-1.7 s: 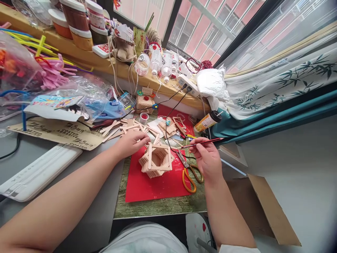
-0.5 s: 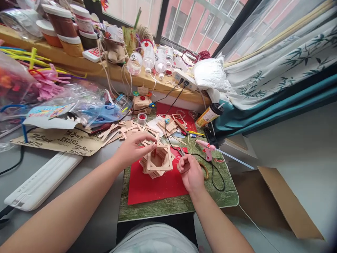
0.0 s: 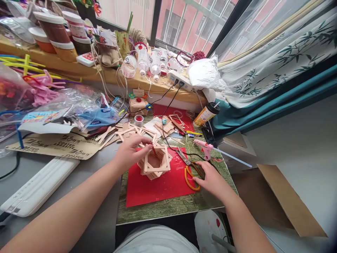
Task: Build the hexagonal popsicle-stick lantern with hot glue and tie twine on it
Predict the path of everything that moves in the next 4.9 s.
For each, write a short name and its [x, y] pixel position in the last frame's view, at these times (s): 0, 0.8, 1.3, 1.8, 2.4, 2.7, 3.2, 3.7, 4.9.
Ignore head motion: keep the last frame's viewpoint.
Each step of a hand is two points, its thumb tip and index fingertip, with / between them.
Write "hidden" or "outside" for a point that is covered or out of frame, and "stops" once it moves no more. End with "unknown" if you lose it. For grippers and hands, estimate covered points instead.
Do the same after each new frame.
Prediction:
thin dark red pencil: [155, 152] [155, 153] [153, 151] [154, 153] [154, 150] [132, 136] [157, 155] [188, 139] [180, 140]
yellow-handled scissors: [190, 169] [191, 168] [192, 165] [192, 164] [190, 160] [201, 165] stops
left hand: [151, 144]/[151, 144] [150, 147]/[150, 147] [150, 144]/[150, 141] [151, 145]/[151, 145] [148, 141]/[149, 141] [124, 121]/[123, 122] [147, 142]/[143, 140] [142, 136]/[143, 135] [138, 139]/[139, 140]
right hand: [195, 176]/[195, 164] [195, 177]/[195, 170] [194, 173]/[197, 166] [195, 171]/[194, 165] [188, 167]/[185, 168] [179, 164]/[177, 159] [181, 168]/[178, 156] [194, 150]/[192, 148] [184, 155]/[180, 158]

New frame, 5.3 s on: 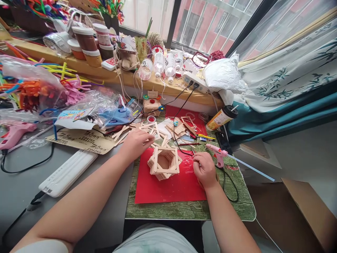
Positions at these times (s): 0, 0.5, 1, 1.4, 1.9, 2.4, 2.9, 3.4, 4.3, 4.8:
square popsicle-stick frame: [149, 137] [168, 150] [169, 154] [174, 153] [177, 154] [170, 159] [166, 161] [168, 163] [172, 154] [171, 160]
left hand: [153, 141]/[155, 140] [160, 154]/[167, 152] [158, 160]/[167, 159] [159, 156]/[168, 157] [162, 155]/[169, 153] [155, 160]/[158, 161] [151, 161]/[154, 156] [152, 159]/[157, 156] [159, 153]/[152, 155] [156, 164]/[152, 151]
right hand: [196, 160]/[192, 162] [186, 155]/[189, 143] [181, 150]/[179, 146] [184, 150]/[184, 146] [187, 155]/[189, 152] [186, 161]/[183, 159] [182, 165]/[181, 159] [183, 170]/[185, 162] [186, 154]/[185, 149] [171, 144]/[168, 144]

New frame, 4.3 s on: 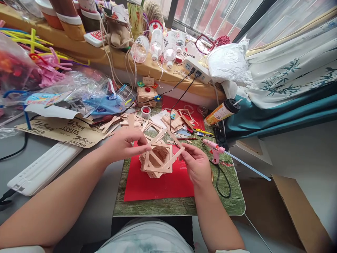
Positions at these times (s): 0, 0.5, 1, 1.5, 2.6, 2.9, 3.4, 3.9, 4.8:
square popsicle-stick frame: [166, 151] [165, 158] [159, 156] [160, 158] [160, 159] [159, 159] stops
left hand: [151, 149]/[144, 151] [148, 162]/[144, 147] [144, 159]/[147, 150] [145, 158]/[149, 155] [143, 157]/[148, 156] [144, 158]/[148, 156] [140, 155]/[144, 153] [141, 153]/[144, 153] [145, 156]/[149, 144]
right hand: [182, 152]/[181, 145] [166, 139]/[163, 139] [172, 136]/[169, 133] [176, 163]/[174, 155] [174, 165]/[175, 159] [174, 163]/[175, 160] [170, 168]/[171, 165] [169, 168]/[171, 166] [172, 170]/[174, 163]

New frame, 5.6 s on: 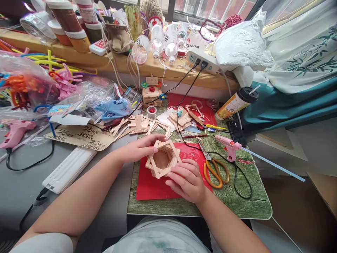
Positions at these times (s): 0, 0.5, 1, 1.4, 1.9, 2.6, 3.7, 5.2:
left hand: [159, 149]/[166, 138] [159, 147]/[167, 142] [161, 148]/[166, 143] [158, 149]/[165, 143] [161, 148]/[166, 143] [153, 141]/[157, 139] [149, 154]/[149, 152] [148, 154]/[149, 152]
right hand: [169, 181]/[167, 175] [171, 177]/[167, 174] [171, 177]/[168, 173] [169, 176]/[166, 174] [171, 176]/[168, 173] [190, 169]/[188, 164] [181, 167]/[181, 162] [180, 166]/[179, 161]

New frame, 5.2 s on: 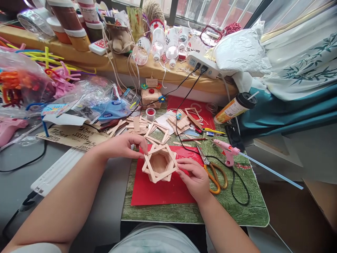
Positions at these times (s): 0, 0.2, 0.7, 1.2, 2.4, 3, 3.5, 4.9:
pink hot glue gun: [229, 151] [229, 151] [229, 151] [229, 151] [244, 155] [214, 179] [210, 170] [204, 169]
left hand: [145, 158]/[146, 155] [145, 158]/[146, 155] [145, 157]/[146, 155] [144, 160]/[147, 153] [155, 169]/[156, 162] [153, 163]/[156, 157] [184, 182]/[184, 143] [150, 147]/[151, 138]
right hand: [177, 170]/[177, 166] [177, 170]/[177, 166] [179, 172]/[178, 166] [183, 173]/[182, 166] [233, 156]/[236, 152] [202, 179]/[200, 174] [198, 168]/[196, 166] [187, 167]/[184, 163]

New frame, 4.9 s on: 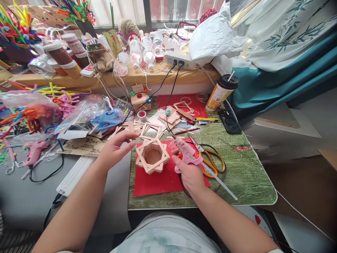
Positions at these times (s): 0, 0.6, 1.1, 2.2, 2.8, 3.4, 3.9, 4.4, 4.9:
pink hot glue gun: [187, 154] [181, 152] [180, 153] [180, 155] stops
left hand: [136, 143]/[139, 136] [137, 149]/[139, 148] [138, 152]/[138, 151] stops

